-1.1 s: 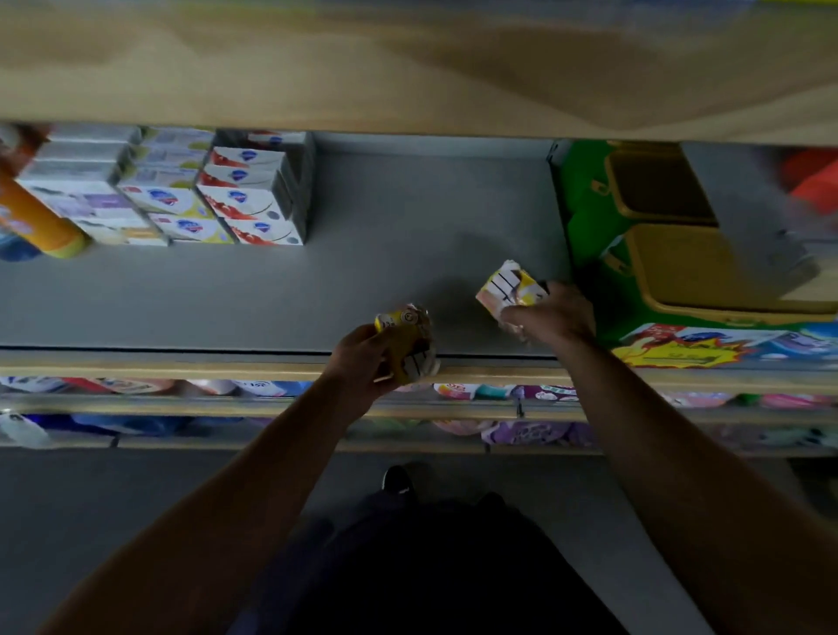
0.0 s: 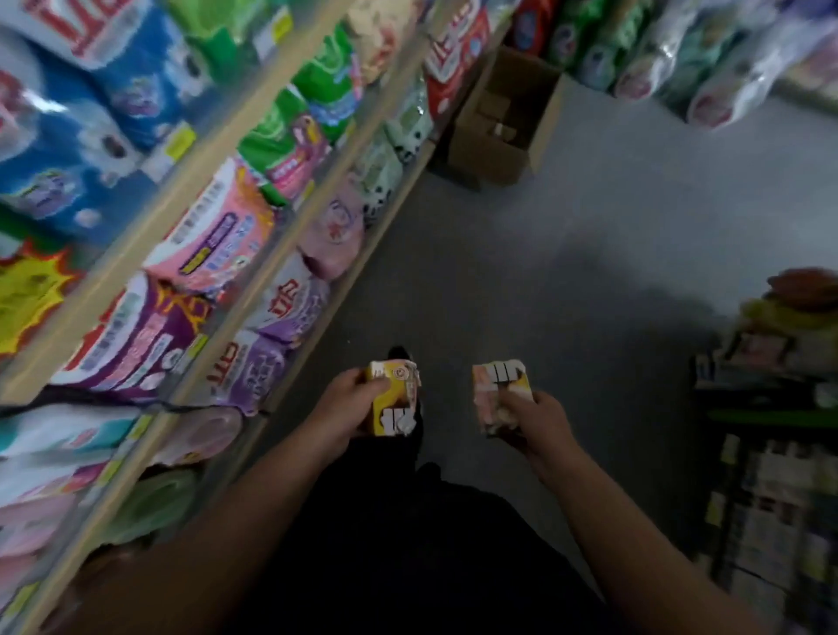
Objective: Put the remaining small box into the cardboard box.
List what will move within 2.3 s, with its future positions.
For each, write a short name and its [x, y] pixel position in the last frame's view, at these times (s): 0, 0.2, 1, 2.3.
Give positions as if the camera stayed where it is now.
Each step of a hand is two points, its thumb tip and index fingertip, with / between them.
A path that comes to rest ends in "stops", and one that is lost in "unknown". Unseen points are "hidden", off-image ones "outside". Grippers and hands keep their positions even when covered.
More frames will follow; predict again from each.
small yellow and white box: [394, 397] [445, 319] [632, 112] [575, 36]
small yellow, white and pink box: [501, 394] [553, 332] [717, 161] [609, 0]
left hand: [388, 378]/[387, 376] [440, 303]/[440, 306] [638, 94]/[627, 101] [573, 28]/[561, 40]
right hand: [498, 400]/[498, 398] [550, 335]/[551, 336] [716, 158]/[715, 168] outside/[609, 0]

